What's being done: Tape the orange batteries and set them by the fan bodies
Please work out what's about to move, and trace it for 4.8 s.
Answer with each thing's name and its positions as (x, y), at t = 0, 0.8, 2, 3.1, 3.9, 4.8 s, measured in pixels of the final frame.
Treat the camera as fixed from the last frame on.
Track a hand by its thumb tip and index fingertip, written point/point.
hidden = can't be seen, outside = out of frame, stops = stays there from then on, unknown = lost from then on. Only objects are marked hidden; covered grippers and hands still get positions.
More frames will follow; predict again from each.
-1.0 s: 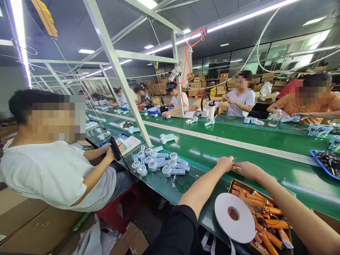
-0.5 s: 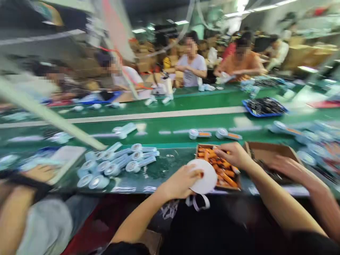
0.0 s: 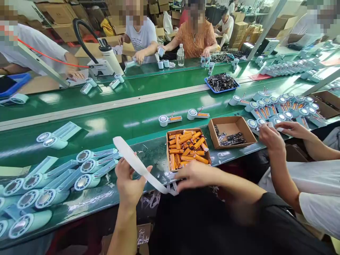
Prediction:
white tape roll: (130, 157) (167, 159) (176, 147) (176, 147) (176, 147) (167, 149)
light blue fan body: (90, 180) (90, 180) (88, 180) (160, 122) (163, 122) (175, 114)
orange battery: hidden (197, 138) (222, 141) (164, 116) (166, 122) (182, 116)
left hand: (150, 165)/(139, 154) (161, 172)/(171, 161) (101, 178)/(103, 174) (159, 124)/(158, 123) (166, 116)/(164, 115) (169, 167)/(173, 151)
right hand: (177, 181)/(175, 177) (191, 143)/(191, 136) (191, 153)/(187, 133) (163, 118)/(161, 114) (164, 119)/(164, 118) (207, 161)/(201, 155)

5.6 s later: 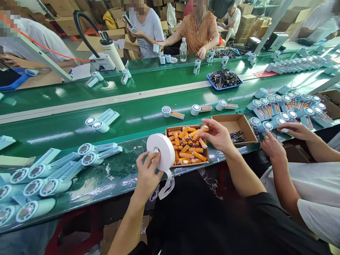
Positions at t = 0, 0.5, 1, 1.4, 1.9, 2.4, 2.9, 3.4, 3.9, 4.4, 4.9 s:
white tape roll: (160, 152) (165, 154) (166, 153) (180, 149) (177, 152) (177, 152) (177, 152) (177, 152) (173, 150) (151, 149) (167, 155)
light blue fan body: (104, 125) (104, 125) (104, 125) (104, 125) (129, 117) (161, 118) (158, 118) (161, 115) (172, 115) stops
orange battery: (201, 132) (194, 133) (191, 139) (210, 122) (215, 124) (165, 111) (168, 112) (172, 114) (180, 118) stops
light blue fan body: (95, 120) (95, 120) (95, 120) (95, 120) (95, 120) (95, 120) (95, 120) (127, 134) (132, 148) stops
left hand: (160, 164)/(163, 152) (162, 166)/(168, 155) (167, 165)/(172, 154) (168, 156)/(168, 143) (137, 121)/(138, 115) (162, 118)/(163, 119) (162, 112)/(162, 111) (131, 134)/(135, 128) (168, 164)/(176, 152) (150, 162)/(154, 150) (161, 168)/(170, 157)
right hand: (197, 134)/(196, 125) (192, 143)/(187, 139) (190, 141)/(189, 131) (217, 122)/(226, 110) (221, 128)/(231, 117) (168, 115)/(166, 111) (164, 124)/(166, 121) (168, 121)/(167, 120) (192, 130)/(187, 128) (186, 169)/(188, 163) (197, 154)/(193, 152)

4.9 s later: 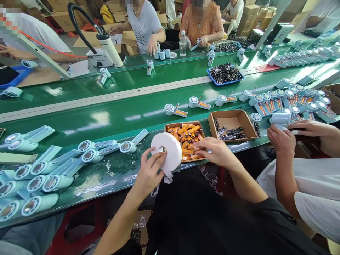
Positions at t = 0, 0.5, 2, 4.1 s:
white tape roll: (166, 152) (166, 156) (175, 153) (138, 151)
light blue fan body: (131, 145) (131, 145) (139, 127) (162, 111)
orange battery: hidden (186, 153) (225, 107) (170, 109)
left hand: (160, 165)/(168, 153) (161, 169)/(170, 158) (141, 131)/(142, 132) (150, 165)/(147, 154)
right hand: (196, 151)/(192, 148) (190, 171)/(193, 165) (225, 114)/(231, 96) (195, 155)/(192, 149)

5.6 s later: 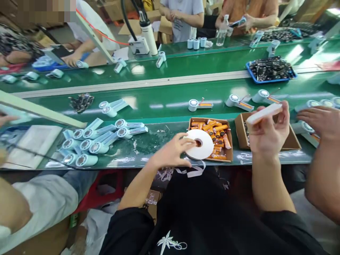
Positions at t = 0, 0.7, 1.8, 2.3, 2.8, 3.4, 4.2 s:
white tape roll: (199, 144) (194, 143) (194, 143) (195, 142) (171, 130) (181, 141) (203, 149)
light blue fan body: (127, 132) (133, 132) (174, 105) (200, 98) stops
orange battery: hidden (267, 152) hidden (193, 106) stops
orange battery: hidden hidden hidden hidden hidden (214, 125) (282, 102)
left hand: (188, 157)/(190, 143) (139, 131)/(142, 131) (182, 102)/(180, 101) (191, 148)/(197, 137) (175, 144)/(175, 133) (173, 152)/(185, 143) (195, 158)/(208, 149)

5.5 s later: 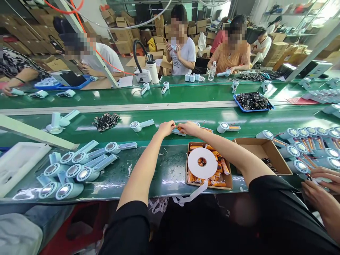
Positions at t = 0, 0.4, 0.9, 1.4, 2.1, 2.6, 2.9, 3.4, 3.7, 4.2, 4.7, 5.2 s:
white tape roll: (202, 162) (202, 162) (202, 162) (199, 171) (177, 172) (158, 172) (175, 173) (178, 175) (180, 173) (183, 171) (197, 167) (198, 159)
light blue fan body: (177, 130) (176, 130) (210, 134) stops
orange battery: (180, 127) (181, 131) (217, 134) stops
light blue fan body: (139, 126) (139, 126) (152, 151) (156, 158) (156, 158) (156, 158) (156, 158) (156, 158) (156, 158) (156, 158) (156, 158) (159, 144)
orange battery: hidden hidden hidden hidden hidden hidden hidden (228, 181) (215, 181) (226, 188) (269, 149) (264, 161)
left hand: (175, 126)/(174, 127) (164, 122)/(161, 118) (159, 156)/(161, 147) (199, 178)/(203, 173) (175, 181)/(182, 175) (163, 182)/(163, 175) (167, 185)/(178, 177) (167, 187)/(182, 180) (170, 183)/(185, 176) (174, 181)/(190, 177) (190, 184)/(203, 173) (158, 148)/(162, 147)
right hand: (180, 131)/(177, 128) (181, 131)/(178, 130) (224, 162)/(219, 157) (231, 184)/(225, 173) (203, 220)/(195, 209) (200, 186)/(198, 183) (207, 175)/(202, 170) (212, 182)/(210, 167) (201, 187)/(197, 168) (212, 195)/(205, 169) (255, 145)/(256, 134) (254, 159)/(266, 150)

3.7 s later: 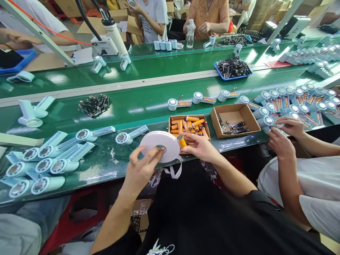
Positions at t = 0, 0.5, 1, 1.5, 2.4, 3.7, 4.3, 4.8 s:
white tape roll: (160, 147) (162, 144) (178, 140) (178, 133) (178, 133) (159, 137) (168, 138) (164, 139)
light blue fan body: (127, 137) (127, 137) (127, 137) (134, 124) (158, 108) (173, 101) stops
orange battery: (182, 142) (189, 144) (231, 103) (227, 115) hidden (181, 103) stops
orange battery: hidden hidden hidden hidden hidden hidden (192, 118) (189, 131)
left hand: (151, 157)/(164, 149) (153, 154)/(167, 147) (173, 156)/(183, 143) (137, 130)/(142, 128) (159, 103)/(161, 104) (161, 150)/(161, 139) (165, 152)/(170, 140) (158, 151)/(169, 141)
right hand: (179, 154)/(176, 140) (188, 158)/(182, 138) (225, 106)/(227, 97) (226, 120)/(236, 110) (163, 115)/(163, 111) (199, 119)/(193, 114) (189, 120)/(191, 112) (189, 132)/(182, 122)

